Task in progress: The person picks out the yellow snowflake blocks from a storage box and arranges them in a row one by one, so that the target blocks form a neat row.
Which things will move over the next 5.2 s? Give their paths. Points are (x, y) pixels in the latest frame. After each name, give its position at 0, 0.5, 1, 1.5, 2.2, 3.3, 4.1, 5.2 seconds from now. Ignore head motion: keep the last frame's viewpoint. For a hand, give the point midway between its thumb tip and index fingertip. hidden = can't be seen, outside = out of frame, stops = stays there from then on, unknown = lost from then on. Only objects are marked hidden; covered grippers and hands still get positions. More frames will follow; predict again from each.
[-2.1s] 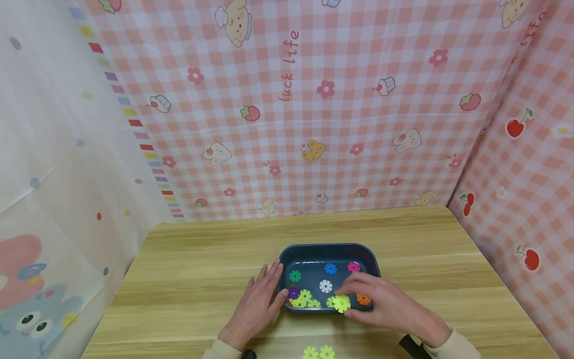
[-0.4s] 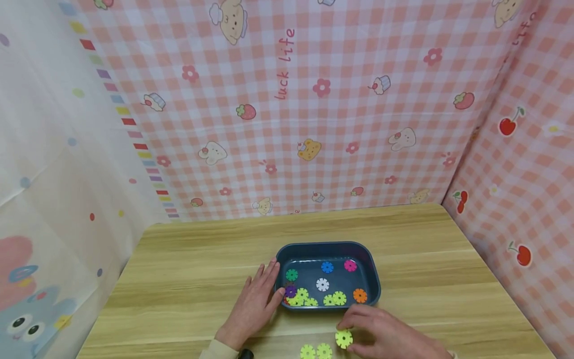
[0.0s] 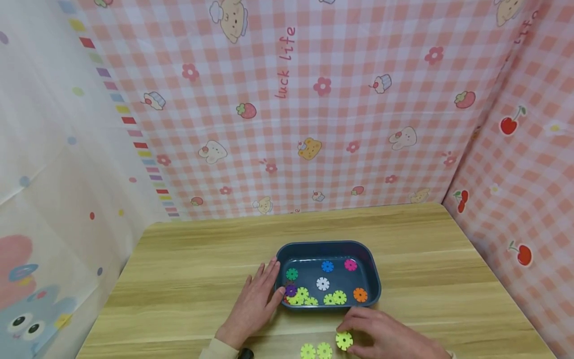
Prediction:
right hand: (337, 336) (336, 341) (334, 342) (334, 342) (336, 339) (318, 296) (297, 288) (291, 288)

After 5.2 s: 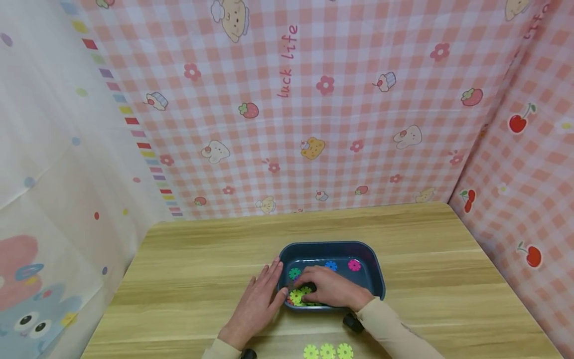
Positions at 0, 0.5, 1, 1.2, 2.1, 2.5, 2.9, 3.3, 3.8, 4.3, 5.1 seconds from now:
yellow snowflake block: (296, 296) (296, 297) (296, 296) (296, 296) (298, 288) (304, 285) (310, 285) (316, 287) (324, 290) (331, 296) (345, 307)
right hand: (294, 288) (293, 290) (293, 291) (294, 290) (294, 285) (299, 281) (305, 281) (311, 284) (319, 287) (326, 292) (338, 303)

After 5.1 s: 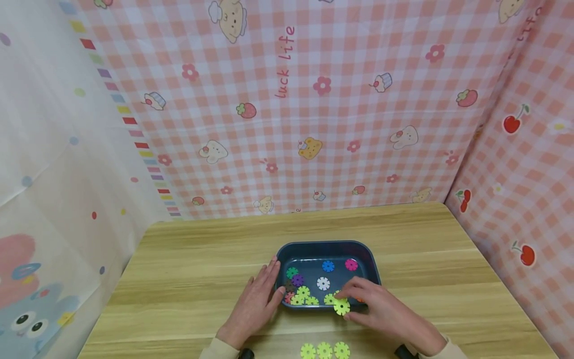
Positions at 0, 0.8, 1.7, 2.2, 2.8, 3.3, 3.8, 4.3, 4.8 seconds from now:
yellow snowflake block: (342, 306) (353, 317) (359, 333) (361, 338) (359, 343) stops
right hand: (335, 302) (344, 313) (350, 328) (351, 334) (350, 337) (350, 339) (350, 339) (344, 319) (329, 297)

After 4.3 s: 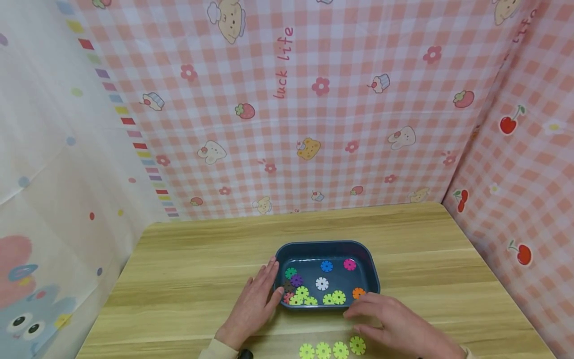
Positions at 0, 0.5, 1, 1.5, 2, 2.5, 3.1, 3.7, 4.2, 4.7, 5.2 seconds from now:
right hand: (343, 318) (328, 296) (316, 286) (301, 283) (292, 285) (291, 287) stops

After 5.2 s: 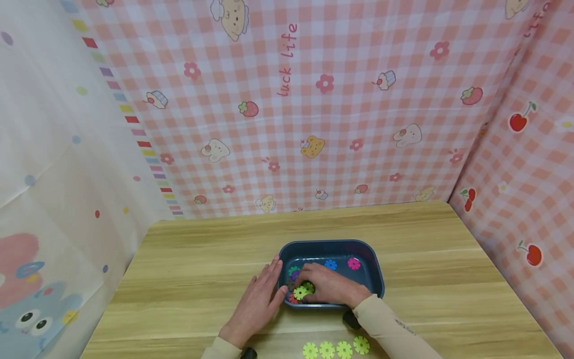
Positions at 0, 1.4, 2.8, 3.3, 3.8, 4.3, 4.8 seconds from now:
yellow snowflake block: (300, 292) (321, 287) (353, 302) (363, 312) (371, 321) (378, 330) (382, 337)
right hand: (297, 288) (317, 283) (347, 298) (355, 308) (363, 316) (369, 325) (373, 332)

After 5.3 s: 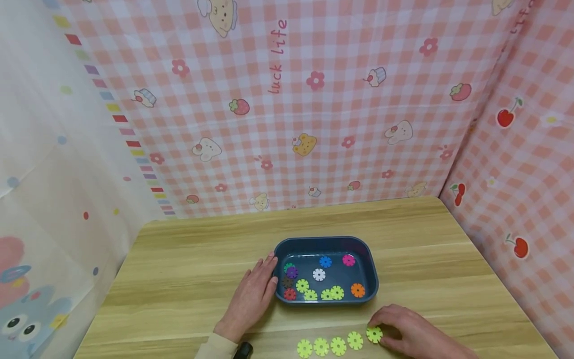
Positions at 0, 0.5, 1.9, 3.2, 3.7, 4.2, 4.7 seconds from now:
right hand: (366, 328) (365, 323) (303, 271) (303, 279) (303, 276) (303, 277) (304, 269)

